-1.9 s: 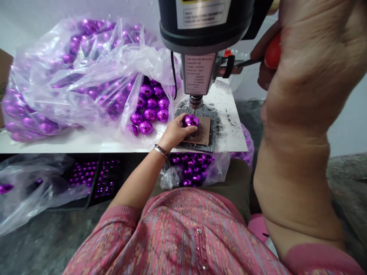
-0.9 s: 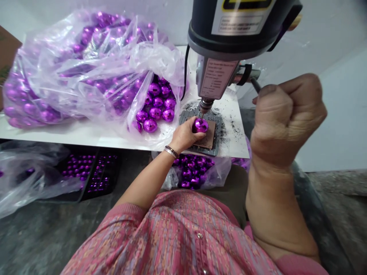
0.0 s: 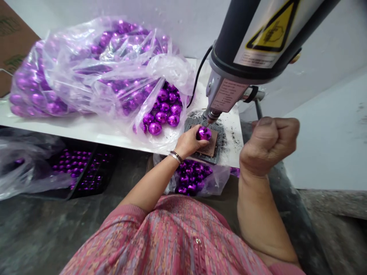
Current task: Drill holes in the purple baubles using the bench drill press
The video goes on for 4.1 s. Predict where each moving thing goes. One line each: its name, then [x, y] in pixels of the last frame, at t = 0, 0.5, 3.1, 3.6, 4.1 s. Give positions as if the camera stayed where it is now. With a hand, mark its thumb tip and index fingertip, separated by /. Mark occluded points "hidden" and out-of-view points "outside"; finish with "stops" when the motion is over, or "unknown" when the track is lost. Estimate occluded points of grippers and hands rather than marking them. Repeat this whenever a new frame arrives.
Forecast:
drill press feed lever with red knob: [259, 112] [252, 117] hidden hidden [291, 98]
small clear plastic bag of baubles: [194, 176] [194, 176] [185, 178] [184, 176] [187, 178]
left hand: [206, 142]/[204, 133] [207, 142]/[203, 133] [157, 197]/[162, 196] [151, 182]/[151, 178] [137, 185]/[140, 184]
right hand: [267, 122]/[255, 131] [250, 130]/[248, 125] unknown

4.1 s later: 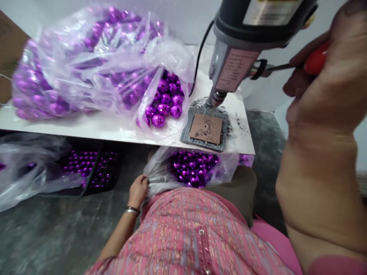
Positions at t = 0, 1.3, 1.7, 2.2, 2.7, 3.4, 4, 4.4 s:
drill press feed lever with red knob: [304, 64] [302, 64] [302, 60] [302, 60] [293, 70] [272, 81] [261, 93] [296, 64]
shiny purple bauble: hidden [180, 115] [194, 119] [202, 120] [206, 122] [206, 123] [206, 123] [204, 126]
left hand: [144, 178]/[147, 177] [176, 114]/[180, 107] [197, 120]/[196, 115] [206, 124]/[203, 117] [209, 128]/[206, 116] [208, 128]/[207, 117] [209, 128]/[207, 118] [208, 133]/[206, 123]
right hand: outside/[313, 58] outside/[306, 75] outside/[312, 56] outside/[315, 51] [325, 29]/[305, 73] [280, 87]/[269, 101] [268, 102]/[256, 110] outside/[308, 70]

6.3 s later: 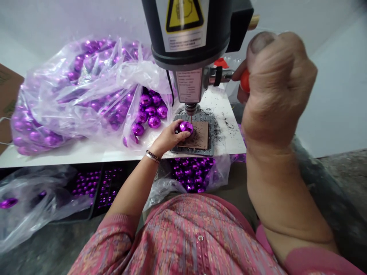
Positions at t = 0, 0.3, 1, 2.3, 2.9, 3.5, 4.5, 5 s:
drill press feed lever with red knob: [241, 79] [242, 80] [229, 87] [244, 73] [244, 76] [242, 76] [244, 75] [228, 85]
shiny purple bauble: [186, 128] [190, 128] [193, 129] [188, 140] hidden hidden hidden hidden
shiny purple bauble: hidden hidden hidden hidden [155, 122] [175, 126] [191, 128] [193, 129]
left hand: [190, 133]/[187, 122] [193, 134]/[189, 121] [197, 137]/[195, 125] [192, 149]/[192, 135] [154, 127]/[156, 114] [178, 127]/[178, 125] [194, 135]/[191, 123] [197, 137]/[195, 125]
right hand: [253, 36]/[256, 74] [247, 36]/[256, 77] [237, 87]/[238, 104] [285, 0]/[260, 63] [277, 24]/[255, 75] [272, 27]/[255, 69] [261, 9]/[253, 60] [241, 76]/[243, 96]

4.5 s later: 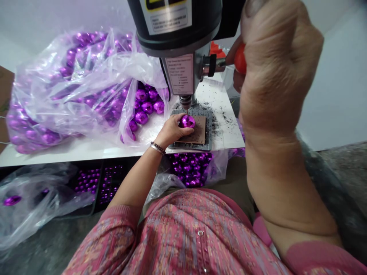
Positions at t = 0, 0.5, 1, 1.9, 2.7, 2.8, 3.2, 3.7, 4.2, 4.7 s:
drill press feed lever with red knob: [236, 60] [221, 73] [222, 82] [230, 83] [235, 78] [236, 77] [232, 80] stops
shiny purple bauble: hidden hidden hidden hidden hidden hidden hidden hidden [142, 122] [164, 129]
left hand: [191, 130]/[189, 118] [194, 132]/[192, 119] [194, 132]/[191, 118] [195, 132]/[192, 119] [150, 132]/[153, 125] [137, 124]/[139, 117] [128, 135]/[130, 126] [126, 136]/[127, 133] [135, 112]/[140, 114] [171, 135]/[167, 121]
right hand: outside/[245, 43] [233, 61]/[236, 85] [227, 91]/[227, 102] [248, 64]/[236, 93] unknown

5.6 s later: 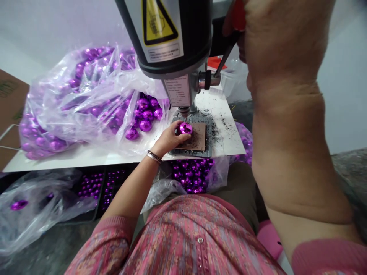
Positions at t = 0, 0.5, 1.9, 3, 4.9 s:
shiny purple bauble: hidden hidden hidden [144, 127] [185, 129]
left hand: [189, 135]/[185, 123] [194, 139]/[191, 124] [195, 139]/[194, 127] [146, 131]/[149, 125] [190, 135]/[184, 124]

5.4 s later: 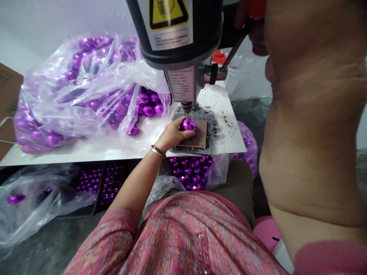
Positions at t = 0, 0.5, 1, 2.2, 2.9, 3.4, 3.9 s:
drill press feed lever with red knob: hidden [237, 58] [223, 85] [222, 99] [246, 50] [243, 58] [240, 66]
shiny purple bauble: [189, 126] [191, 127] [192, 128] [192, 127] [183, 159] hidden hidden
left hand: [193, 133]/[190, 121] [195, 135]/[191, 119] [194, 135]/[191, 119] [196, 136]/[193, 124] [184, 167]/[184, 144] [132, 131]/[134, 121] [134, 132]/[132, 128]

